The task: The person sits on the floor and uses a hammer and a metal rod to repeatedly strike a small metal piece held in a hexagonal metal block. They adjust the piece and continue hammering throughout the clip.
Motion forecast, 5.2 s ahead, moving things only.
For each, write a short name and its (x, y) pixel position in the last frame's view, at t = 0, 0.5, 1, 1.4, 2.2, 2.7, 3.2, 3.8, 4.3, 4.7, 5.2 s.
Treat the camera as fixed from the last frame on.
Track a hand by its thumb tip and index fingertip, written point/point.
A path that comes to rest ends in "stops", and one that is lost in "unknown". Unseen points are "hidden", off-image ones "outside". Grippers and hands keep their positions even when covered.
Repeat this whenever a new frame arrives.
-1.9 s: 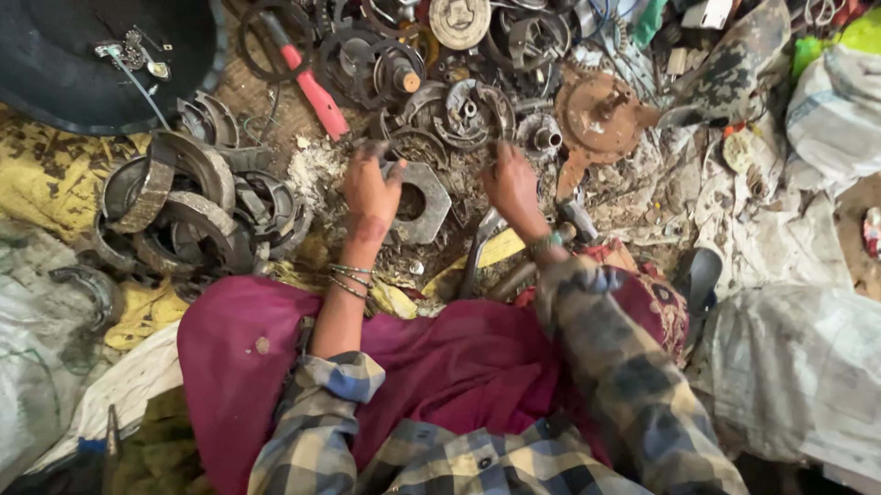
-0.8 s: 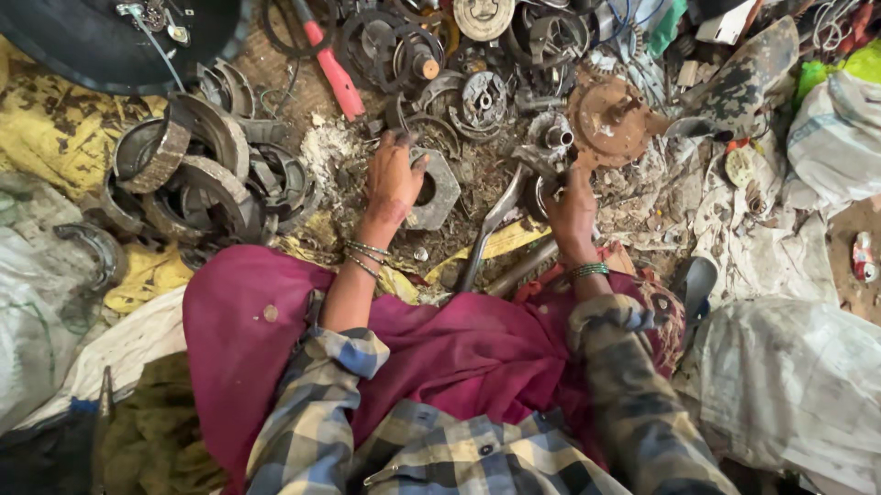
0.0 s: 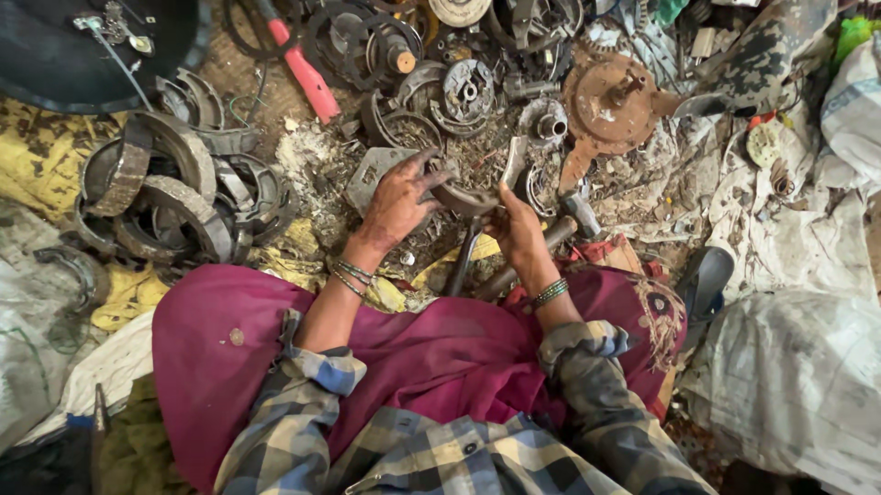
wooden-handled hammer: (553, 237) (553, 237) (553, 237) (548, 244) (552, 243) (554, 240) (564, 240) (569, 230) (472, 235) (553, 234) (496, 227)
curved metal brake shoe: (463, 201) (426, 189) (434, 193) (442, 188) (438, 182) (435, 179) (432, 175) stops
left hand: (440, 208)/(451, 175) (422, 178)/(409, 155) (460, 223)/(435, 173) (439, 224)/(457, 197) (439, 217)/(433, 178) (442, 220)/(424, 203) (429, 221)/(419, 208) (420, 214)/(414, 207) (407, 214)/(408, 217) (407, 215)/(410, 216) (413, 209)/(416, 212)
right hand: (506, 187)/(488, 196) (501, 196)/(494, 193) (572, 235)/(569, 229) (551, 241)/(546, 241) (532, 240)/(530, 243) (533, 239)/(533, 241) (577, 223)/(567, 223) (547, 239)/(555, 232) (463, 263)/(484, 232) (514, 265)/(553, 238) (482, 261)/(505, 231)

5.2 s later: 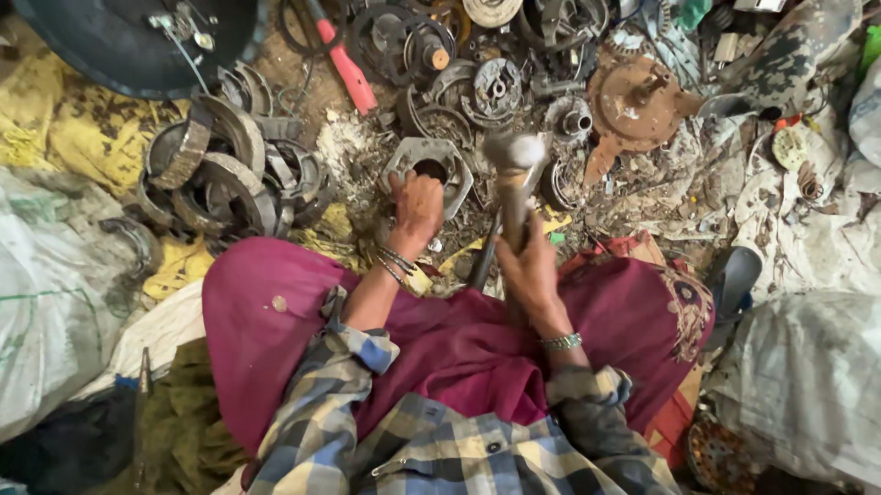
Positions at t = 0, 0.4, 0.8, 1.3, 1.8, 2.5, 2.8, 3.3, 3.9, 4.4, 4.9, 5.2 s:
wooden-handled hammer: (513, 203) (510, 206) (575, 197) (519, 199) (509, 201) (507, 209) (546, 202) (553, 190) (537, 197) (495, 212) (568, 200) (501, 209)
curved metal brake shoe: (450, 164) (451, 166) (449, 166) (437, 160) (446, 158) (442, 156) (443, 153) (442, 151) (443, 153) (446, 151) (443, 152) (435, 149)
left hand: (436, 193)/(439, 197) (438, 193)/(440, 199) (439, 204)/(434, 202) (432, 192)/(433, 193) (449, 199)/(440, 192) (439, 198)/(434, 192) (448, 199)/(437, 193) (449, 194)/(436, 193) (436, 191)/(434, 188) (442, 199)/(436, 194) (445, 198)/(439, 193) (432, 172)/(431, 169)
right hand: (500, 238)/(523, 211) (495, 232)/(514, 214) (533, 223)/(570, 202) (501, 228)/(523, 210) (498, 231)/(520, 213) (497, 238)/(518, 215) (514, 233)/(541, 218) (522, 221)/(554, 195) (520, 228)/(542, 204) (483, 233)/(506, 209) (527, 231)/(559, 206) (495, 241)/(514, 221)

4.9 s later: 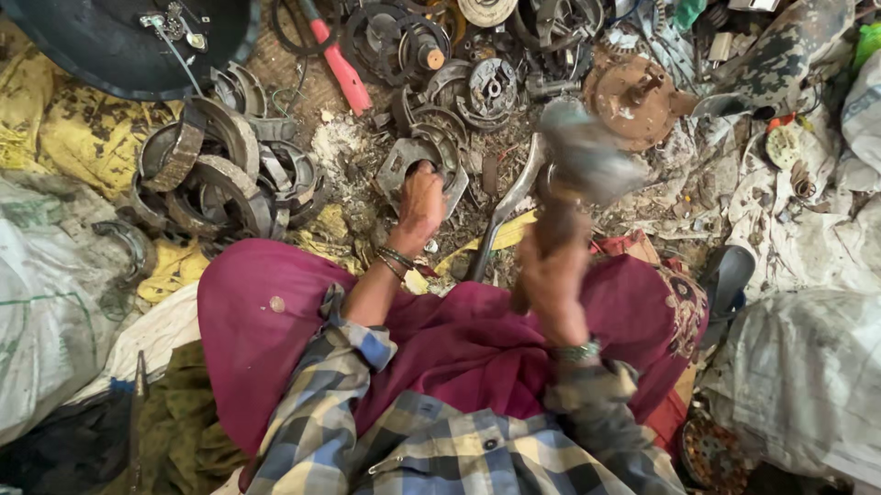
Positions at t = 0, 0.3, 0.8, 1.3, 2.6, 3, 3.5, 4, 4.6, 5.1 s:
wooden-handled hammer: (567, 199) (499, 207) (493, 202) (610, 191) (536, 201) (481, 216) (499, 223) (498, 226) (499, 227) (547, 216)
curved metal brake shoe: (440, 150) (432, 147) (441, 147) (442, 149) (443, 148) (440, 147) (436, 145) (438, 184) (437, 185) (449, 169)
left hand: (442, 196)/(437, 191) (429, 169)/(429, 166) (442, 190)/(437, 188) (442, 193)/(438, 195) (447, 193)/(440, 190) (437, 182)/(437, 183) (447, 171)/(439, 161) (439, 143)/(429, 145) (434, 218)/(419, 213) (435, 201)/(434, 199)
right hand: (526, 230)/(558, 205) (493, 240)/(512, 220) (485, 229)/(506, 206) (558, 226)/(590, 212) (516, 232)/(541, 206) (482, 241)/(504, 216) (491, 242)/(505, 225) (489, 241)/(502, 228) (489, 242)/(496, 230) (520, 242)/(547, 216)

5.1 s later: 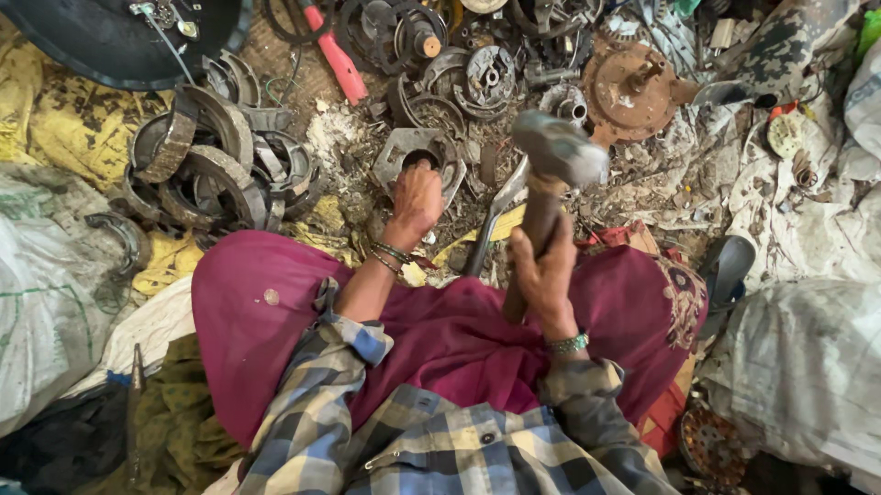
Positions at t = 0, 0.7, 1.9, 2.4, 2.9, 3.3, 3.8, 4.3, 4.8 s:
wooden-handled hammer: (544, 203) (550, 192) (493, 210) (502, 202) (610, 190) (509, 198) (558, 185) (517, 194) (495, 201)
curved metal brake shoe: (445, 157) (441, 154) (441, 156) (445, 152) (444, 157) (427, 149) (438, 150) (438, 145) (436, 141)
right hand: (516, 231)/(544, 204) (526, 225)/(553, 196) (487, 239)/(507, 219) (482, 217)/(502, 195) (554, 217)/(588, 193) (495, 217)/(513, 214) (526, 213)/(553, 195) (504, 223)/(527, 201) (484, 224)/(506, 207)

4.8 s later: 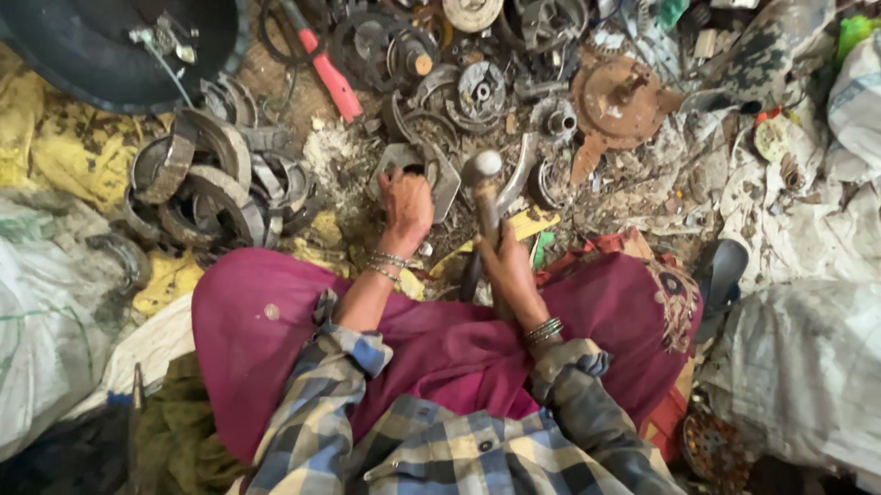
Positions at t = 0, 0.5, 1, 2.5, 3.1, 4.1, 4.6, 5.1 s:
wooden-handled hammer: (486, 213) (474, 208) (578, 219) (556, 236) stops
curved flattened metal rod: (507, 197) (507, 197) (507, 197) (521, 208) (471, 180) (482, 175) (548, 191) (523, 208)
curved metal brake shoe: (428, 157) (412, 150) (416, 151) (428, 145) (421, 155) (425, 148) (393, 141) (213, 135)
left hand: (424, 188)/(424, 194) (416, 181)/(416, 185) (414, 159)/(410, 148) (411, 161)/(412, 135) (402, 168)/(413, 147) (398, 175)/(398, 153) (400, 158)/(378, 150) (263, 138)/(248, 136)
right hand: (477, 236)/(497, 219) (467, 227)/(487, 209) (565, 208)/(569, 211) (489, 236)/(488, 229) (470, 242)/(483, 216) (476, 244)/(487, 221) (514, 209)/(524, 208) (503, 216)/(531, 201)

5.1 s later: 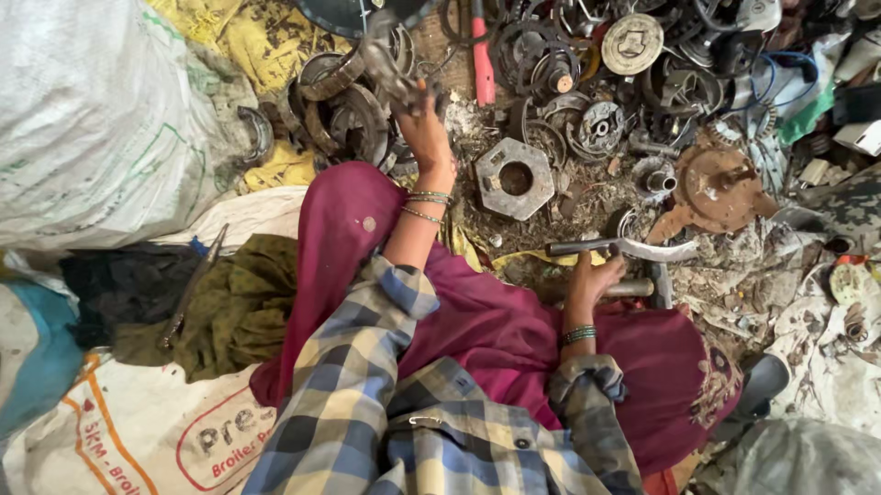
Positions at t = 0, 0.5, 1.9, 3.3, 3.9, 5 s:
curved metal brake shoe: (387, 69) (393, 30) stops
dark curved metal brake shoe: hidden hidden (694, 73) (591, 218) (568, 162) (537, 174)
left hand: (424, 89)/(411, 83) (449, 101)/(434, 86) (508, 104)/(501, 85) (576, 214)/(578, 173) (551, 163)/(544, 147) (533, 211)/(534, 199)
right hand: (584, 250)/(616, 247) (576, 254)/(607, 248) (670, 98)/(677, 83) (626, 234)/(605, 234) (597, 232)/(609, 219) (633, 279)/(623, 274)

